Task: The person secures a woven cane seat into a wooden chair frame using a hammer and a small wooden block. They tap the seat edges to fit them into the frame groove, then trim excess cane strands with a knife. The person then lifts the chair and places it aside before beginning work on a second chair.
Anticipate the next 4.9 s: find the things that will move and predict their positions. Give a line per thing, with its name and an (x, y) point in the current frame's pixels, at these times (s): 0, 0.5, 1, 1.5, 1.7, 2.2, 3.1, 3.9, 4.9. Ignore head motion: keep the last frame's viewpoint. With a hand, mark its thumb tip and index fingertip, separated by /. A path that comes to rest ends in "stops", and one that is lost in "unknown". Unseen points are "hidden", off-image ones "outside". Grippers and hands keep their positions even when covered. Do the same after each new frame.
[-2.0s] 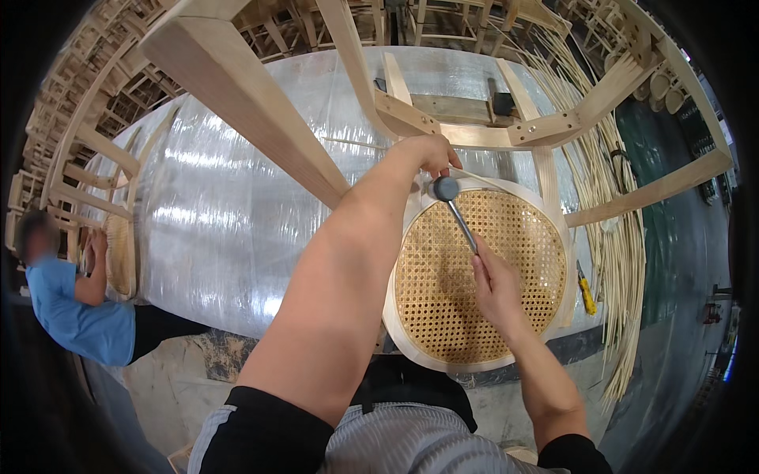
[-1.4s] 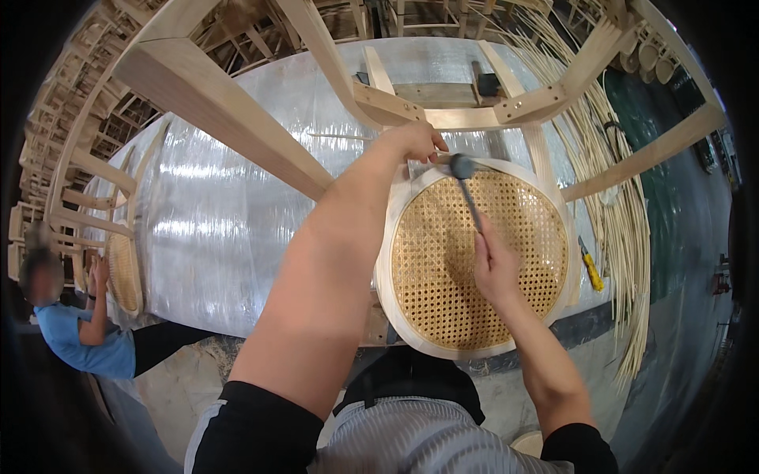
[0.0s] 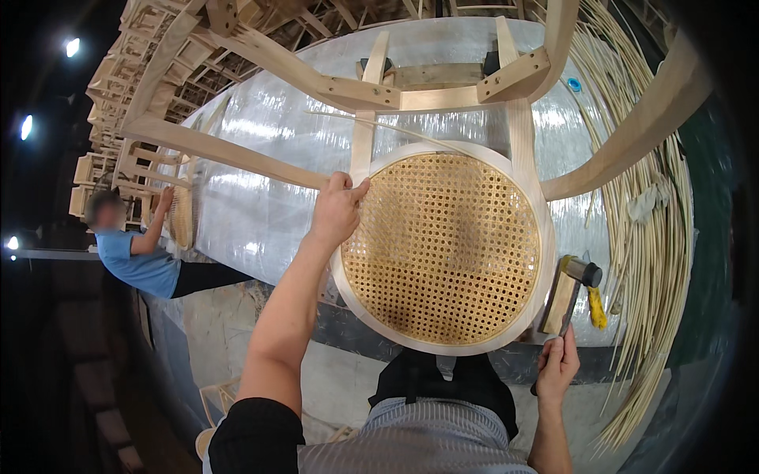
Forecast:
rubber mallet with metal shaft: (572, 302) (579, 294) (591, 298) (608, 305) (610, 283) (599, 250) (595, 259) stops
thin rattan spline strip: (403, 130) (403, 130) (403, 130) (403, 130) (403, 130) (420, 132) (412, 149) (405, 163) (397, 147)
left hand: (351, 199)/(369, 178) (359, 189)/(382, 168) (382, 158)/(406, 149) (369, 152)/(372, 148) (346, 153)/(341, 156) (418, 131)/(427, 123) (414, 148)/(433, 148) (407, 167)/(431, 153) (419, 146)/(428, 139)
right hand: (559, 338)/(567, 317) (565, 333)/(573, 312) (577, 333)/(585, 312) (596, 337)/(603, 317) (609, 315)/(618, 297) (606, 279)/(613, 265) (562, 262)/(569, 246) (558, 264)/(563, 248) (565, 264)/(565, 248)

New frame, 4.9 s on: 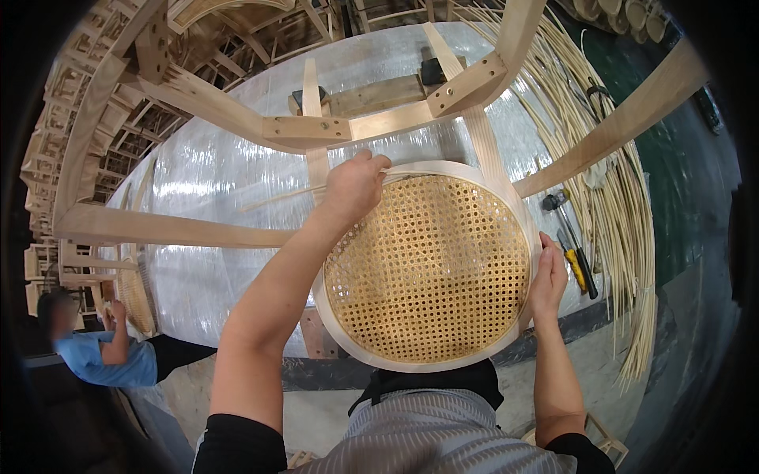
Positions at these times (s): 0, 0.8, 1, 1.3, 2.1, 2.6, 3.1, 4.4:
small wooden block: (549, 274) (549, 274) (549, 274) (549, 274) (549, 274) (549, 274) (549, 274) (394, 112)
thin rattan spline strip: (356, 179) (365, 192) (365, 191) (365, 190) (365, 193) (368, 191) (369, 192) (345, 194)
left hand: (383, 175)/(390, 165) (398, 176)/(381, 178) (398, 175)/(379, 177) (394, 173)/(377, 178) (392, 175)/(378, 179) stops
right hand: (549, 249)/(543, 234) (548, 248)/(543, 233) (547, 248)/(542, 234) (547, 249)/(542, 235) (548, 250)/(541, 236) (547, 250)/(541, 236) (554, 287)/(559, 281) (379, 107)/(407, 74)

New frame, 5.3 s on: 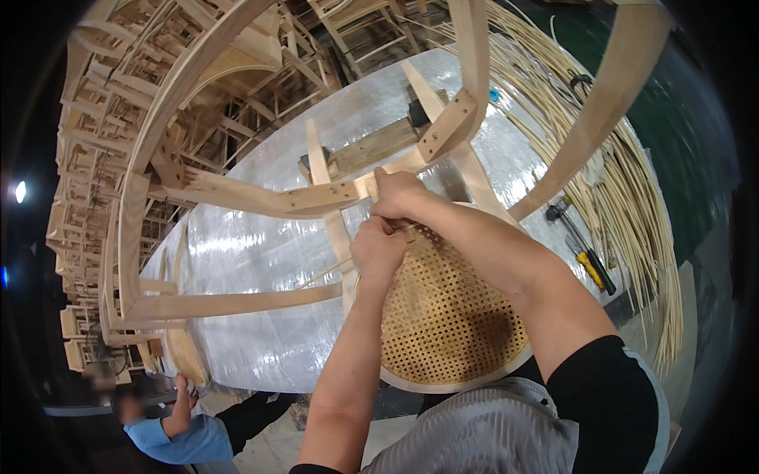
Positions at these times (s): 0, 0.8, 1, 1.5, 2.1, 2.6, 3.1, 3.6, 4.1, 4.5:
yellow utility knife: (587, 267) (587, 267) (591, 261) (452, 259) (425, 252) stops
small wooden block: (372, 187) (390, 203) stops
thin rattan spline strip: (357, 256) (371, 252) (366, 255) (373, 244) (376, 244) (377, 244) (375, 244) (376, 245) (385, 244) (382, 245)
left hand: (406, 225)/(395, 228) (404, 228)/(392, 235) (402, 229)/(389, 236) (407, 223)/(394, 228) (411, 223)/(400, 223) (411, 223)/(400, 223) (407, 224)/(401, 223) (408, 228)/(405, 229) stops
right hand: (380, 210)/(388, 174) (585, 277)/(592, 263) (591, 272)/(596, 263) (453, 275)/(462, 264) (428, 265)/(440, 262) (428, 266)/(439, 263) (430, 265)/(442, 262) (440, 269)/(449, 260) (440, 269)/(453, 261) (440, 263)/(453, 254)

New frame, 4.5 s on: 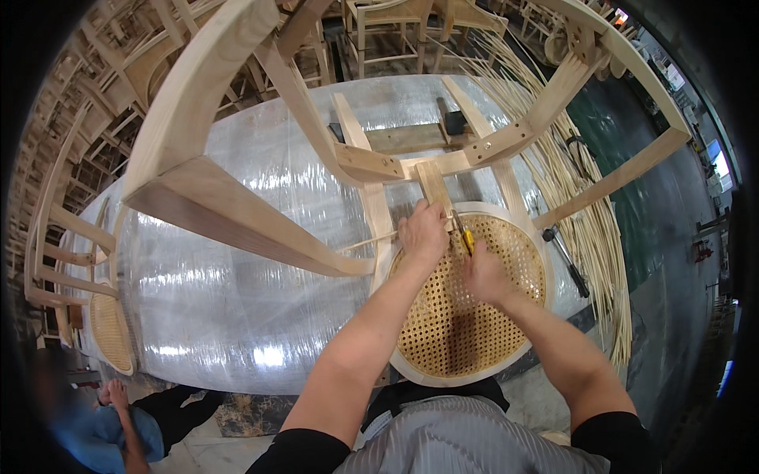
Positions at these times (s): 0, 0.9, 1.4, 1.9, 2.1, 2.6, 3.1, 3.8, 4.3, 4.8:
rubber mallet with metal shaft: (566, 256) (566, 256) (566, 256) (566, 256) (566, 256) (566, 256) (566, 256) (566, 256) (550, 249) (557, 255)
yellow utility knife: (466, 238) (462, 238) (460, 237) (461, 237) (462, 239) (461, 239) (459, 241) (446, 233) (427, 226) (424, 231)
thin rattan spline strip: (404, 231) (401, 231) (400, 231) (400, 231) (402, 231) (400, 230) (400, 228) (476, 193) stops
left hand: (441, 218)/(440, 218) (440, 218)/(437, 220) (437, 220)/(435, 219) (437, 218)/(436, 219) (436, 219)/(435, 219) (436, 218)/(435, 218) (437, 216)/(433, 213) (448, 228)/(449, 242) (435, 223)/(434, 243) (430, 230)/(431, 249)
right hand: (463, 257)/(474, 250) (461, 259)/(470, 255) (460, 257)/(469, 253) (461, 256)/(470, 250) (461, 258)/(469, 253) (460, 259)/(470, 255) (458, 259)/(469, 256) (445, 279)/(453, 263) (562, 273)/(568, 266) (563, 292)/(566, 275)

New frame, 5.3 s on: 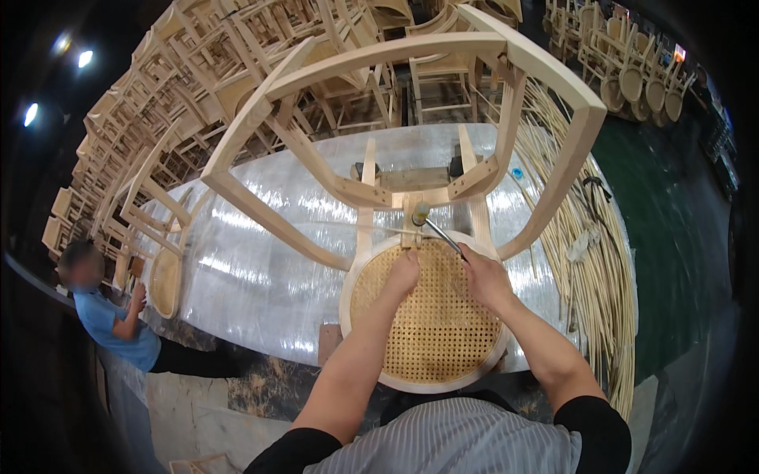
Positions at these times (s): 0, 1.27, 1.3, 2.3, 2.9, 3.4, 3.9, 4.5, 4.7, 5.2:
rubber mallet with metal shaft: (441, 232) (440, 247) (442, 251) (545, 300) (545, 300) (547, 298) (519, 290) stops
yellow utility knife: (414, 246) (408, 254) (404, 255) (402, 373) (527, 312) (516, 273) stops
small wooden block: (412, 220) (412, 220) (412, 220) (412, 220) (412, 220) (412, 220) (411, 229) (569, 271) (567, 272) (561, 272)
thin rattan spline strip: (391, 230) (391, 230) (391, 230) (391, 230) (391, 230) (391, 230) (391, 230) (391, 230) (391, 230) (414, 214)
left hand: (411, 248)/(413, 260) (412, 250)/(408, 262) (412, 252)/(407, 262) (408, 373)/(413, 350) (535, 326)/(529, 311) (513, 287)/(508, 272) (420, 261)/(400, 232) (471, 343)/(475, 330) (443, 322)/(446, 309) (447, 267)/(448, 232)
right hand: (462, 266)/(458, 242) (465, 282)/(463, 258) (470, 285)/(469, 263) (496, 352)/(494, 336) (559, 299)/(560, 297) (555, 306)/(553, 300) (467, 310)/(466, 299) (565, 278)/(571, 266) (515, 275)/(514, 267) (464, 236)/(456, 224)

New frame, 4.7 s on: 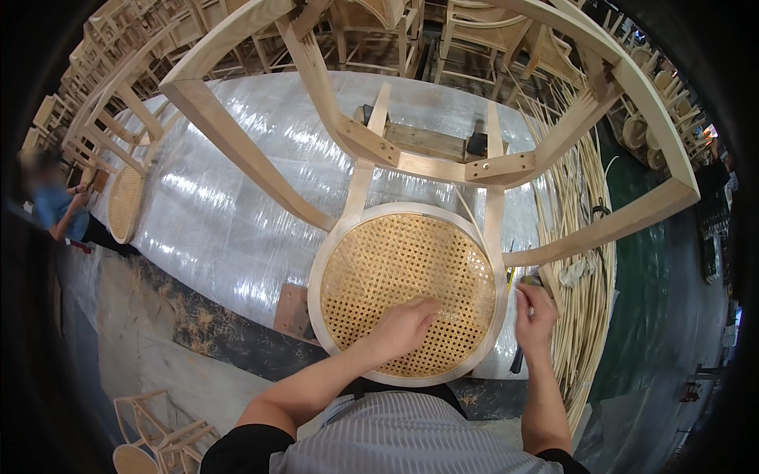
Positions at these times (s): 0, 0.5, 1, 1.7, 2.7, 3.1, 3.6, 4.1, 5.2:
rubber mallet with metal shaft: (521, 318) (521, 318) (521, 318) (521, 318) hidden hidden hidden hidden (535, 307)
thin rattan spline strip: (468, 212) (466, 204) (450, 218) (448, 219) (464, 228) (476, 231) (475, 235) (475, 240) (477, 243)
left hand: (433, 318)/(440, 302) (453, 255)/(465, 216) (444, 261)/(449, 219) (444, 261)/(446, 222) (430, 252)/(440, 216) (467, 248)/(473, 228) (465, 249)/(474, 237) (462, 254)/(474, 235) (473, 269)/(492, 251)
right hand: (521, 289)/(522, 280) (478, 225)/(473, 209) (475, 236)/(462, 219) (475, 239)/(459, 220) (486, 249)/(482, 241) (484, 256)/(480, 242) (482, 262)/(482, 241) (477, 267)/(477, 245) (527, 338)/(536, 332)

